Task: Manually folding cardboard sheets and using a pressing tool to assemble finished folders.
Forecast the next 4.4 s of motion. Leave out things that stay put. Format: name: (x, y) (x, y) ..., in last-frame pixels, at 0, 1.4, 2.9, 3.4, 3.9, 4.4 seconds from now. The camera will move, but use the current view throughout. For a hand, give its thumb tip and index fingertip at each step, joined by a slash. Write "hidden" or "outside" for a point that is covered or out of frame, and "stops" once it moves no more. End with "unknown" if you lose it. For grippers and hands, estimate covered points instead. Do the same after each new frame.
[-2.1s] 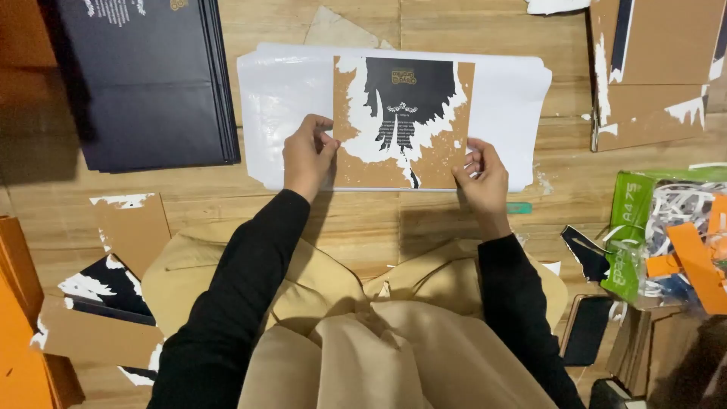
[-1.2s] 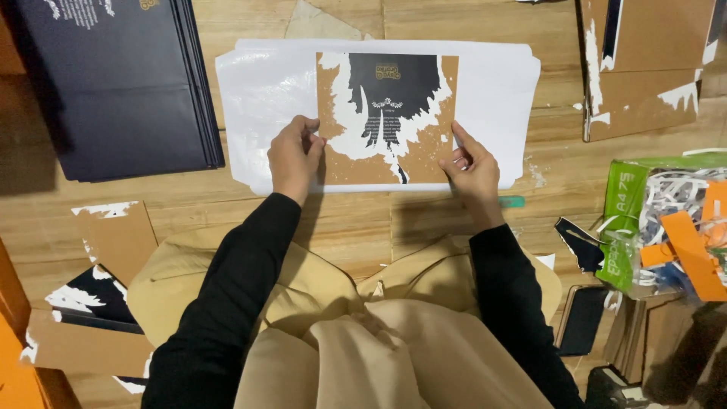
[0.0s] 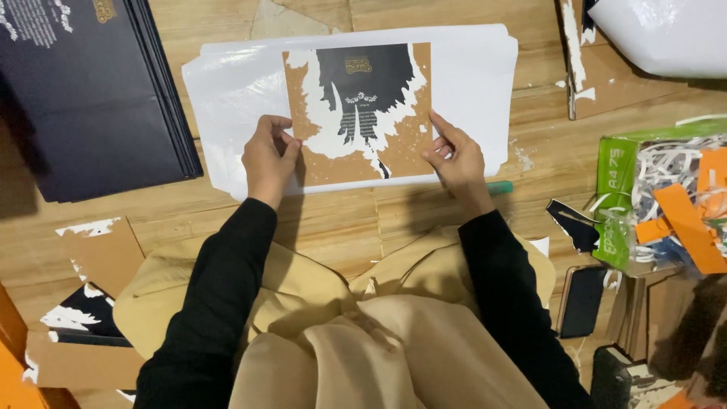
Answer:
large square cardboard panel with torn black printed cover: (361, 115) (359, 112) (370, 103) stops
left hand: (294, 144)/(287, 126) (296, 142)/(291, 124) (307, 142)/(299, 115) (298, 148)/(285, 100) (304, 154)/(295, 102) (307, 156)/(297, 104)
right hand: (422, 154)/(433, 115) (424, 153)/(435, 115) (431, 145)/(437, 107) stops

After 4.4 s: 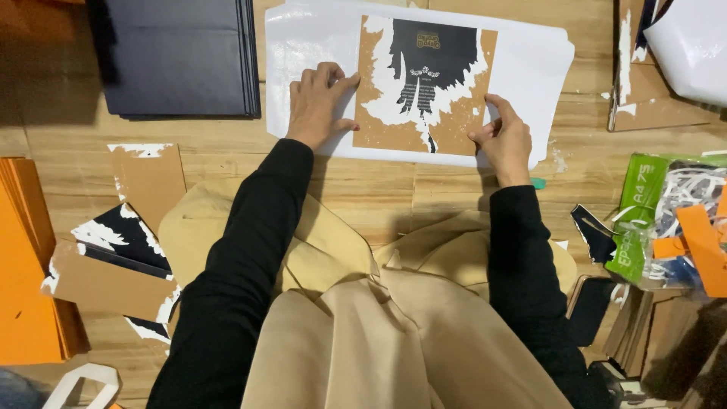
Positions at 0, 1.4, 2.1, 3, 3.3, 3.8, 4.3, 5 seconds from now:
left hand: (355, 130)/(356, 78) (352, 130)/(359, 78) (354, 130)/(359, 75) (352, 129)/(358, 76) (352, 126)/(360, 74) (352, 127)/(359, 76) (345, 123)/(356, 71) (370, 81)/(381, 59)
right hand: (472, 137)/(487, 97) (476, 139)/(491, 96) (474, 140)/(489, 98) (474, 138)/(488, 98) (474, 137)/(489, 96) (476, 137)/(489, 96) (471, 136)/(489, 96) (488, 98)/(496, 64)

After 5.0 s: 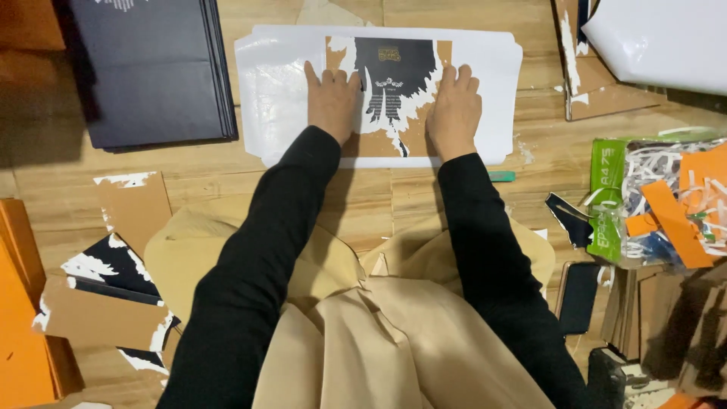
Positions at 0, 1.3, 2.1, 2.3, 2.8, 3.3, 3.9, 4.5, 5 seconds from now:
narrow cardboard panel with torn black and white covering: (110, 267) (143, 276) (64, 229) (249, 186) (329, 119) (289, 104) (292, 102) stops
left hand: (340, 101)/(347, 80) (166, 249)/(116, 241) (29, 112)/(38, 91) (247, 75)/(263, 62) (257, 130)/(253, 105) (268, 137)/(262, 101) stops
right hand: (447, 105)/(449, 74) (404, 120)/(415, 84) (292, 190)/(278, 158) (312, 165)/(311, 147) (360, 115)/(370, 100) (319, 112)/(329, 86) stops

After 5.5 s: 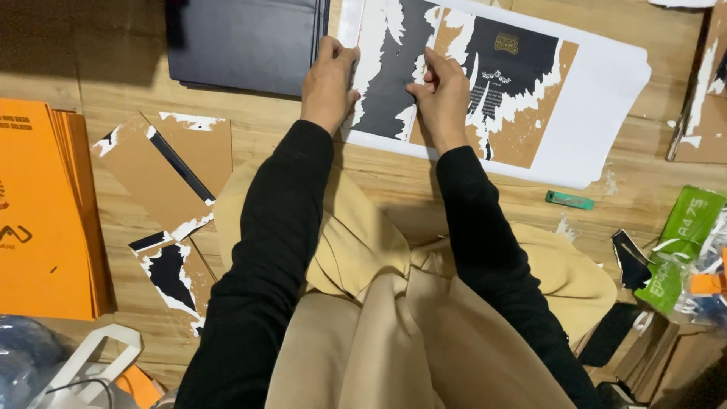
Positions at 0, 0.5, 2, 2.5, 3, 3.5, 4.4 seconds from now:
narrow brown cardboard panel with black edge strip: (153, 176) (153, 176) (140, 170) (124, 123) (612, 117) (581, 123) (582, 125)
left hand: (346, 93)/(354, 57) (348, 91)/(354, 60) (193, 152)/(114, 171) (133, 94)/(128, 86) (537, 136)/(554, 85) (510, 153)/(541, 89) (511, 150)/(541, 93)
right hand: (412, 87)/(425, 50) (411, 88)/(425, 50) (453, 79)/(458, 55) (472, 116)/(470, 89) (607, 142)/(630, 121) (582, 149)/(599, 129) (576, 148)/(602, 128)

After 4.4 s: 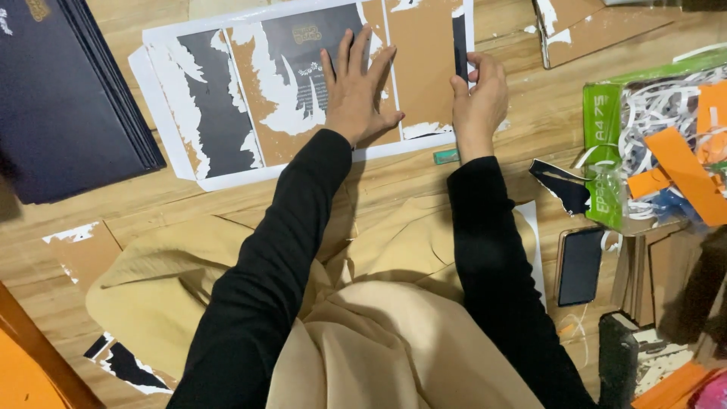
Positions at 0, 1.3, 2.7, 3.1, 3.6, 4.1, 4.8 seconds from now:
white cover sheet with navy reverse side: (310, 83) (310, 83) (304, 89) (303, 83) (298, 75) (298, 85) (301, 77)
left hand: (398, 115)/(391, 47) (398, 114)/(392, 48) (313, 147)/(307, 127) (313, 147)/(301, 134) (317, 147)/(323, 120) (342, 182)/(340, 134) (349, 189)/(338, 134)
right hand: (457, 85)/(469, 56) (458, 84)/(467, 62) (350, 148)/(342, 140) (337, 146)/(350, 133) (345, 132)/(351, 119) (337, 184)/(346, 147) (401, 125)/(451, 89)

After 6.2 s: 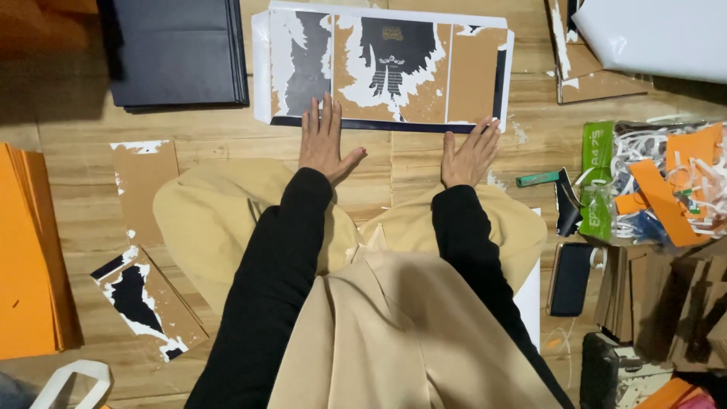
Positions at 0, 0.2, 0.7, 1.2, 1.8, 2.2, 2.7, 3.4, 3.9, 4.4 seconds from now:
small green pressing tool: (537, 178) (537, 178) (537, 178) (537, 178) (537, 178) (537, 178) (537, 178) (532, 173) (477, 130) (497, 120)
left hand: (366, 149)/(338, 103) (356, 135)/(322, 95) (336, 122)/(323, 91) (370, 123)/(357, 122) (395, 124)/(394, 101) (429, 127)/(422, 121) (447, 128)/(428, 120) (440, 124)/(433, 114) stops
right hand: (447, 132)/(487, 118) (446, 132)/(486, 118) (449, 132)/(488, 119) (437, 134)/(451, 130) (438, 130)/(453, 129) (461, 130)/(469, 120) (478, 129)/(490, 119) (517, 171)/(542, 165) (468, 138)/(480, 125) (486, 132)/(503, 117)

